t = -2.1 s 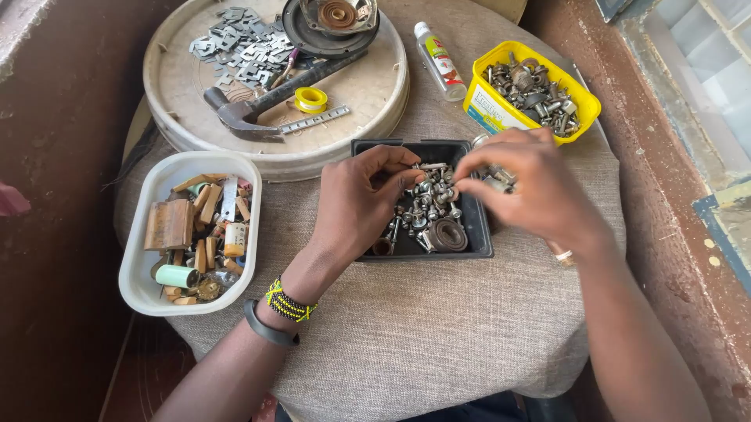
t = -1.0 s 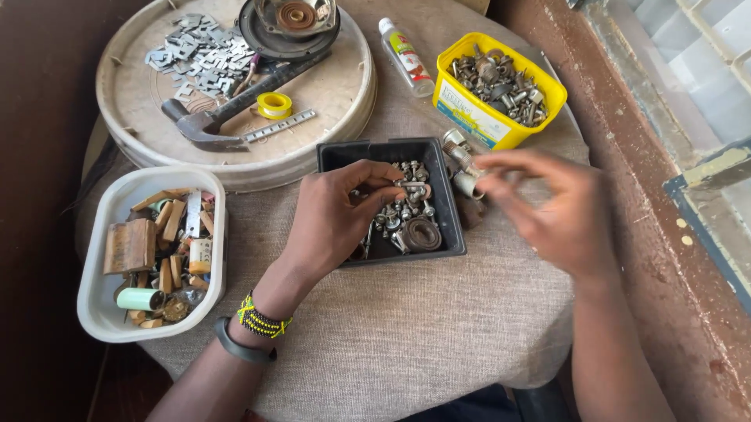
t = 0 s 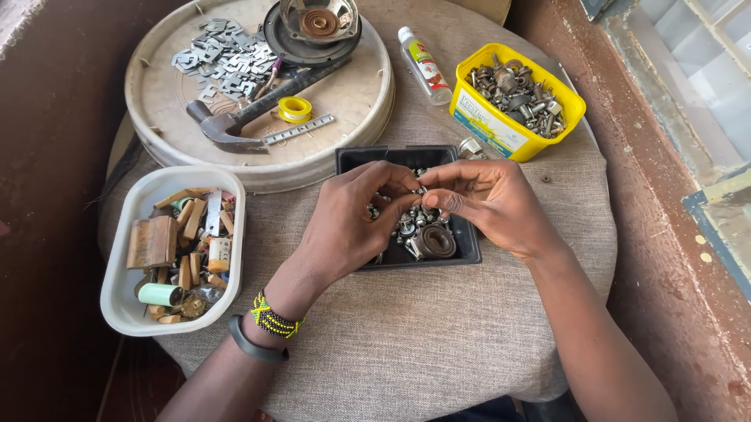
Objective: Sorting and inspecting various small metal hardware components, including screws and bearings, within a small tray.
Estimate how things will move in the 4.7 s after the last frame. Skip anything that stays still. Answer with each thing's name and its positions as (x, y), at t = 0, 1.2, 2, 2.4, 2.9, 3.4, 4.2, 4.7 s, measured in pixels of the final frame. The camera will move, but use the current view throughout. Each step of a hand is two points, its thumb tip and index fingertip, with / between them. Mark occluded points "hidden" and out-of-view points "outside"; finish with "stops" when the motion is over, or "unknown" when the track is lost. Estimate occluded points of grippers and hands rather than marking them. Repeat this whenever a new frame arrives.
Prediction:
right hand: (427, 198)/(419, 182) (424, 188)/(415, 177) (417, 200)/(417, 177) stops

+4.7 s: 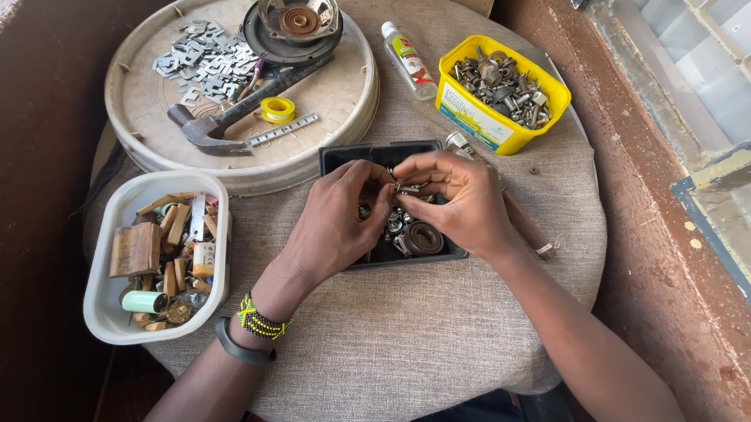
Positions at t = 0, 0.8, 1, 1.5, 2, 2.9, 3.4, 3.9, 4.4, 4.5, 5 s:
small silver bolt: (407, 189) (404, 183) (393, 181) (406, 181) (407, 185) (396, 183) (398, 183) (395, 178) (406, 182) (407, 183) (411, 186)
left hand: (389, 184)/(389, 182) (384, 183)/(384, 181) (384, 183)/(386, 181) (385, 181)/(388, 178) (386, 182)/(388, 174) (385, 179)/(389, 174) (387, 180)/(388, 176) (384, 181)/(389, 175) (387, 180)/(392, 172) (388, 181)/(392, 174) (391, 175)/(396, 168)
right hand: (396, 199)/(396, 173) (390, 195)/(389, 164) (397, 181)/(392, 170) (392, 190)/(396, 171) (395, 192)/(400, 173) (396, 189)/(405, 178) (396, 190)/(401, 178) (400, 183)/(399, 170) (396, 193)/(403, 171) (399, 192)/(407, 178) (395, 197)/(402, 161)

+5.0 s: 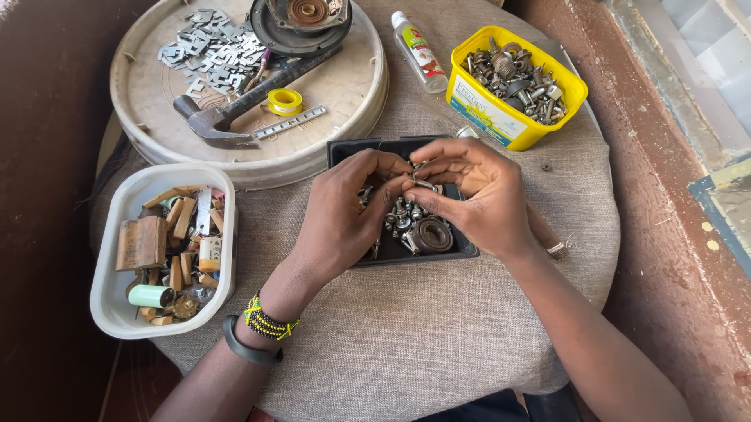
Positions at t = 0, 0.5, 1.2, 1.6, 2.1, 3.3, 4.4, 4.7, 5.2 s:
small silver bolt: (422, 184) (414, 183) (417, 174) (408, 164) (409, 168) (412, 173) (408, 171) (402, 179) (407, 174)
left hand: (403, 173)/(408, 165) (409, 181)/(414, 173) (402, 170)/(407, 160) (385, 163)/(388, 151) (392, 166)/(396, 156) (396, 169)/(401, 158) (405, 176)/(402, 155) (408, 178)/(407, 160) (403, 171)/(405, 156)
right hand: (405, 195)/(414, 158) (416, 186)/(414, 170) (419, 200)/(427, 164) (439, 177)/(428, 148) (415, 169)/(404, 145) (414, 169)/(400, 154) (423, 168)/(420, 163) (415, 176)/(414, 170) (412, 169)/(404, 158)

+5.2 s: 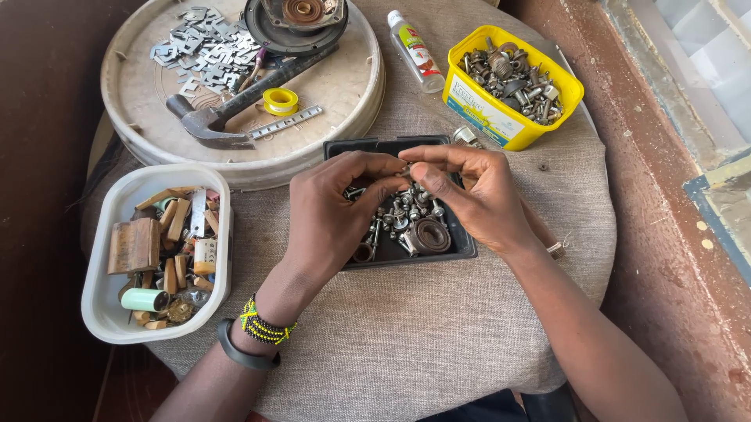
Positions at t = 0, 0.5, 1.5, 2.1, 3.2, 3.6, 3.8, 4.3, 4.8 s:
right hand: (411, 168)/(402, 157) (406, 190)/(409, 170) (405, 187)/(409, 167) (406, 183)/(417, 172) (404, 183)/(416, 157) (409, 188)/(418, 168) (408, 183)/(422, 165) (412, 188)/(420, 169) (407, 185)/(415, 164)

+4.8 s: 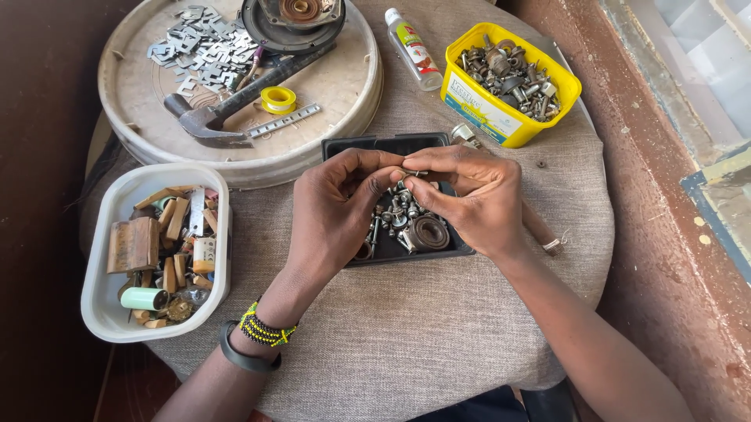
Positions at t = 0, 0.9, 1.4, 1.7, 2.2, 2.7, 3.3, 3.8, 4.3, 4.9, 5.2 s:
small silver bolt: (415, 173) (417, 175) (412, 177) (401, 177) (399, 180) (400, 186) (415, 169) (407, 177) (410, 177) (410, 181) (418, 179)
left hand: (398, 166)/(401, 156) (404, 170)/(404, 165) (397, 164)/(395, 188) (393, 165)/(392, 192) (380, 152)/(377, 216) (384, 154)/(384, 216) (407, 183)/(411, 175) (388, 164)/(393, 180) (402, 172)/(395, 192) (393, 163)/(396, 205) (410, 183)/(404, 193)
right hand: (404, 183)/(412, 162) (406, 181)/(410, 163) (406, 187)/(407, 166) (404, 187)/(403, 170) (400, 203)/(406, 140) (397, 199)/(404, 164) (419, 178)/(412, 162) (407, 182)/(405, 164) (416, 182)/(409, 167) (411, 189)/(411, 169) (416, 183)/(415, 164)

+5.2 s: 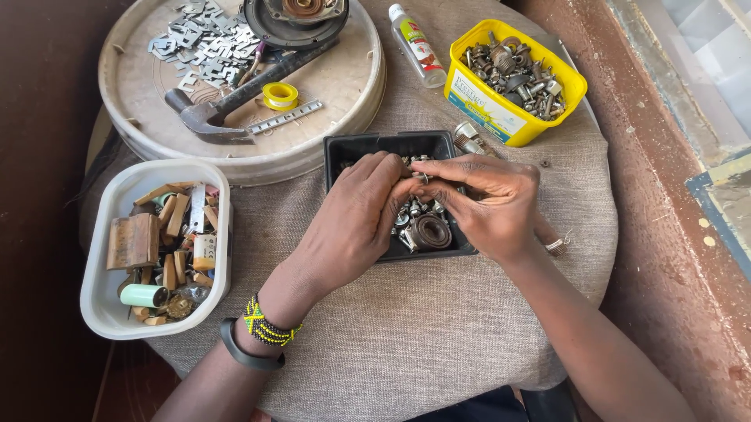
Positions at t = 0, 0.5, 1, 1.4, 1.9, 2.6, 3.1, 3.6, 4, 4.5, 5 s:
brown coiled strip: (431, 231) (431, 231) (431, 231) (431, 231) (431, 231) (431, 231) (431, 231) (431, 231) (431, 231) (431, 231) (428, 185)
small silver bolt: (421, 177) (419, 197) (416, 177) (413, 166) (409, 175) (429, 187) (461, 216) (506, 237) (501, 255) stops
silver flanged nut: (425, 178) (421, 197) (424, 177) (429, 166) hidden hidden (547, 162) stops
left hand: (414, 181)/(407, 192) (403, 168)/(399, 219) (401, 157)/(396, 189) (397, 169)/(407, 150) (394, 160)/(397, 172) (421, 191)/(434, 182) (445, 232)/(450, 225) (404, 198)/(410, 202) (358, 213)/(399, 190) (387, 228)/(379, 213) (385, 171)/(383, 165)
right hand: (420, 181)/(419, 163) (417, 197)/(418, 188) (416, 185)/(419, 171) (420, 174)/(422, 157) (506, 150)/(500, 138) (563, 179)/(554, 165) (459, 228)/(460, 205) (514, 250)/(510, 234) (517, 240)/(512, 225) (443, 245)/(420, 201) (426, 206)/(427, 181)

